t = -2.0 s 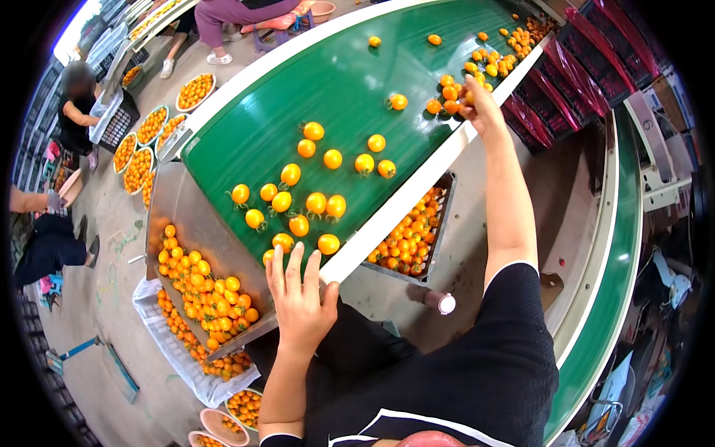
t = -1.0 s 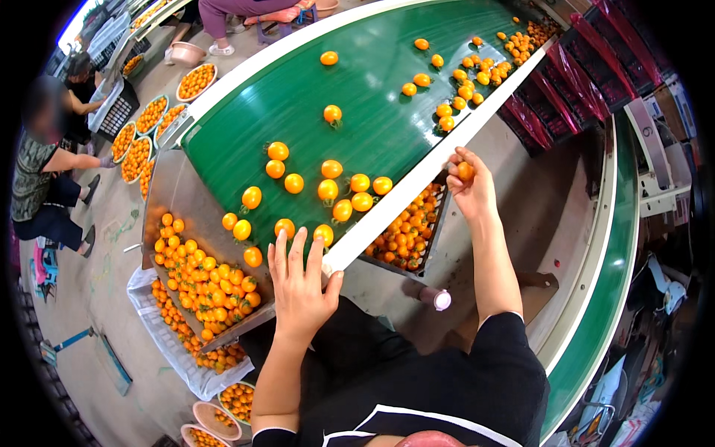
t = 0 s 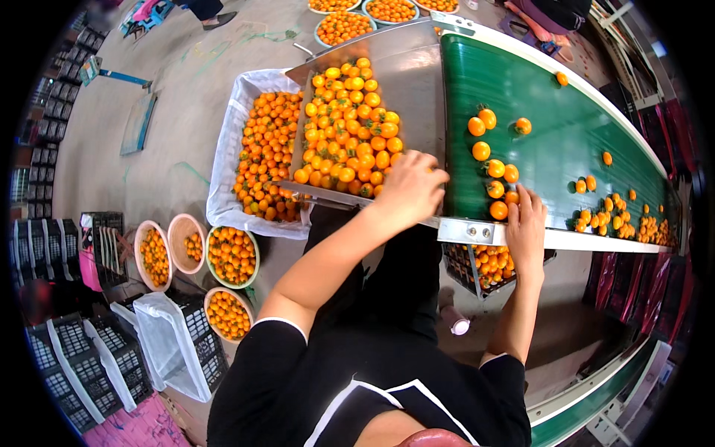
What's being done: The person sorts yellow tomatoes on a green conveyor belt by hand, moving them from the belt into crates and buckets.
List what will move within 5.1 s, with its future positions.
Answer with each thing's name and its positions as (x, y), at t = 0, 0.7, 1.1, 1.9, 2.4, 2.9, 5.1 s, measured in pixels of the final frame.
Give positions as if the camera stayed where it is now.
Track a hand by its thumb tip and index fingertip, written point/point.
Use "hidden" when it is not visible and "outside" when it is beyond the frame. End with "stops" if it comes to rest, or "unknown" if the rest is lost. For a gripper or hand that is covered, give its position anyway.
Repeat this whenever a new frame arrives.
left hand: (437, 190)/(442, 180) (304, 149)/(306, 151) (288, 167)/(281, 166) (402, 167)/(397, 141) (290, 161)/(282, 163) (294, 157)/(288, 169) (496, 231)/(510, 211)
right hand: (513, 206)/(518, 186) (509, 208)/(516, 187) (507, 204)/(513, 183) (513, 208)/(516, 192) (516, 207)/(519, 190) (504, 206)/(508, 191) (538, 166)/(551, 151)

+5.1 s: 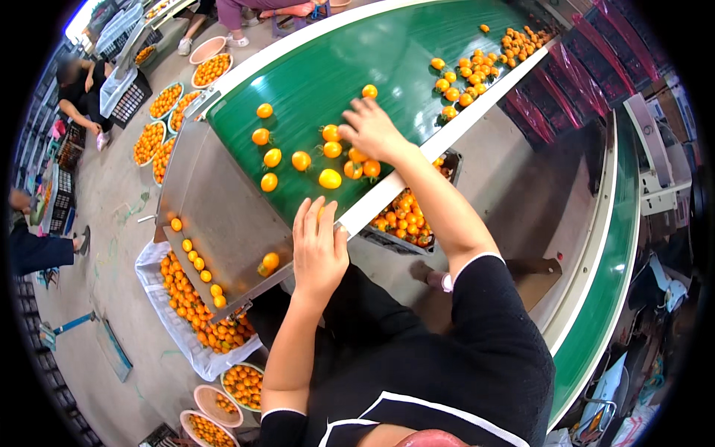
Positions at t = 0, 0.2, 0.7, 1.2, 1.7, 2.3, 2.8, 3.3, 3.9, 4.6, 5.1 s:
left hand: (337, 228)/(332, 205) (334, 232)/(329, 209) (333, 237)/(326, 212) (346, 239)/(333, 209) (349, 234)/(336, 210) (341, 239)/(334, 221) (328, 251)/(322, 236) (220, 273)/(214, 270) (226, 261)/(214, 254) (219, 279)/(213, 276) (221, 277)/(211, 275)
right hand: (343, 133)/(345, 108) (389, 96)/(393, 76) (403, 103)/(406, 93) (426, 89)/(428, 79) (417, 138)/(410, 118) (374, 156)/(365, 141) (337, 188)/(320, 169) (354, 170)/(344, 151) (357, 171)/(345, 151) (357, 171)/(346, 145) (357, 170)/(348, 145)

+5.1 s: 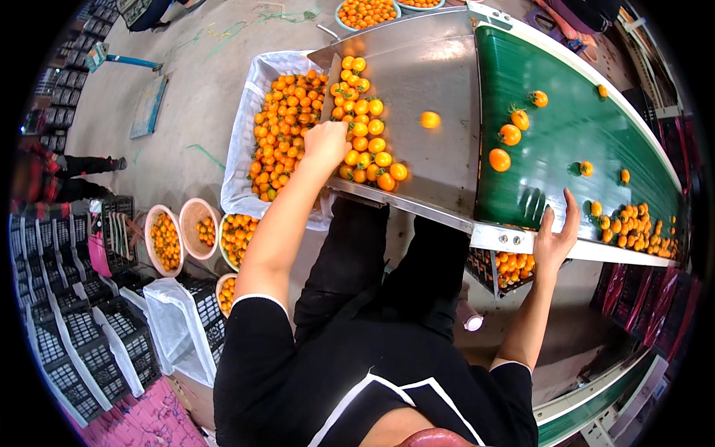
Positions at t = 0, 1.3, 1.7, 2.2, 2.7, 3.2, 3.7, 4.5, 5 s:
yellow tomato with stem: hidden (614, 236) (614, 236) (614, 236) (604, 220) (625, 271) (629, 278) (616, 263) (631, 268)
orange-yellow tomato: hidden hidden hidden hidden hidden (606, 237) (612, 217) (590, 218) (548, 197)
left hand: (349, 145)/(340, 134) (497, 291)/(521, 269) (523, 234)/(541, 213) (519, 211)/(544, 184) (536, 200)/(548, 182) (548, 230)/(549, 226) (550, 238)/(555, 234) (530, 229)/(531, 219) (534, 181)/(544, 194)
right hand: (552, 211)/(567, 191) (518, 272)/(509, 262) (573, 242)/(595, 233) (557, 224)/(569, 203) (591, 239)/(595, 227) (599, 236)/(605, 225) (615, 228)/(610, 214) (592, 208)/(598, 191) (556, 222)/(573, 187)

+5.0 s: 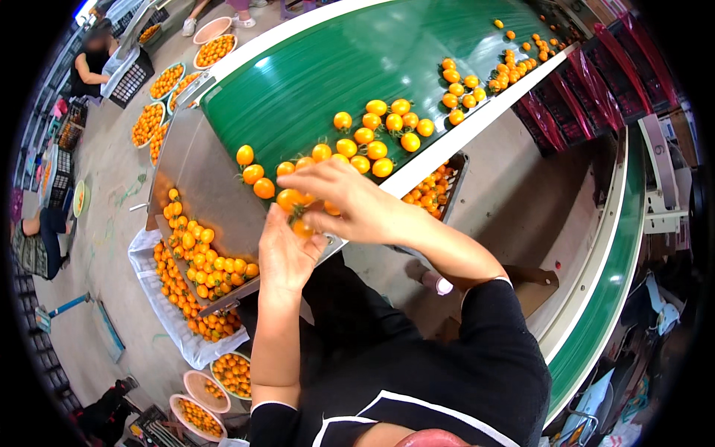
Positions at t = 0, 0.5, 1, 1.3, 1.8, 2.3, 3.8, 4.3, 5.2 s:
yellow tomato with stem: (302, 227) (303, 260) (305, 290) hidden hidden hidden hidden hidden hidden
orange-yellow tomato: (290, 200) (327, 227) (338, 247) (396, 267) hidden hidden hidden hidden hidden
orange-yellow tomato: hidden hidden hidden hidden hidden hidden (366, 100) (437, 188) hidden
left hand: (270, 202)/(298, 193) (340, 244)/(344, 218) (346, 250)/(350, 235) (398, 276)/(390, 234) (289, 216)/(285, 201) (338, 214)/(334, 195) (346, 222)/(339, 192) (346, 226)/(347, 197) (347, 222)/(342, 193)
right hand: (316, 207)/(295, 171) (403, 140)/(400, 117) (353, 180)/(343, 157) (398, 238)/(361, 232) (434, 210)/(431, 200) (407, 148)/(409, 123) (366, 111)/(359, 89) (438, 198)/(427, 185) (399, 146)/(414, 110)

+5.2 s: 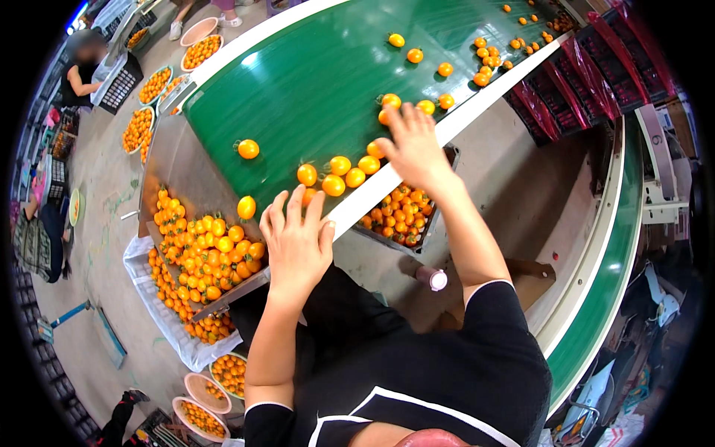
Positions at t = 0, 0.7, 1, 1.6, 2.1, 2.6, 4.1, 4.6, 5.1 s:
yellow tomato: (445, 69) (445, 69) (388, 70) hidden hidden hidden hidden hidden hidden
left hand: (326, 225)/(319, 196) (331, 228)/(324, 197) (332, 228)/(324, 197) (298, 236)/(293, 219) (219, 277)/(212, 265) (199, 295)/(183, 284) (244, 264)/(241, 259) (208, 287)/(207, 283) (195, 284)/(196, 289)
right hand: (378, 143)/(392, 105) (367, 62)/(366, 45) (400, 81)/(409, 71) (296, 208)/(280, 175) (268, 207)/(248, 172) (262, 207)/(240, 184) (291, 212)/(277, 197) stops

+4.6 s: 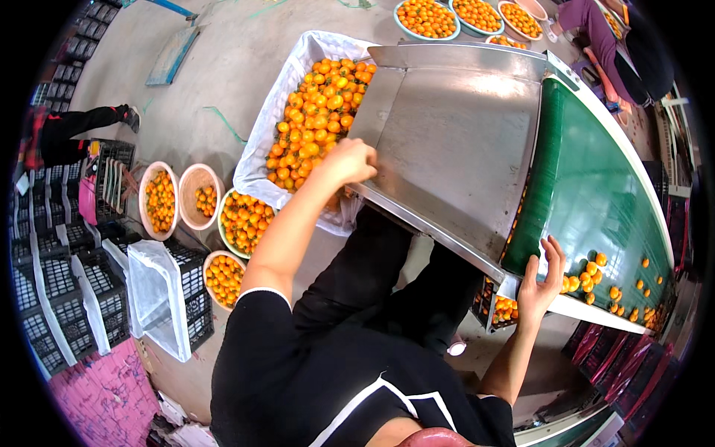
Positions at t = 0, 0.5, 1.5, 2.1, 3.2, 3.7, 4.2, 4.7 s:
left hand: (368, 163)/(367, 157) (353, 142)/(339, 141) (337, 129)/(334, 102) (382, 141)/(390, 128) (344, 182)/(350, 156) (303, 185)/(303, 175) (384, 162)/(386, 139) (510, 266)/(524, 252)
right hand: (537, 258)/(544, 241) (537, 258)/(544, 242) (551, 277)/(550, 268) (557, 280)/(558, 269) unknown

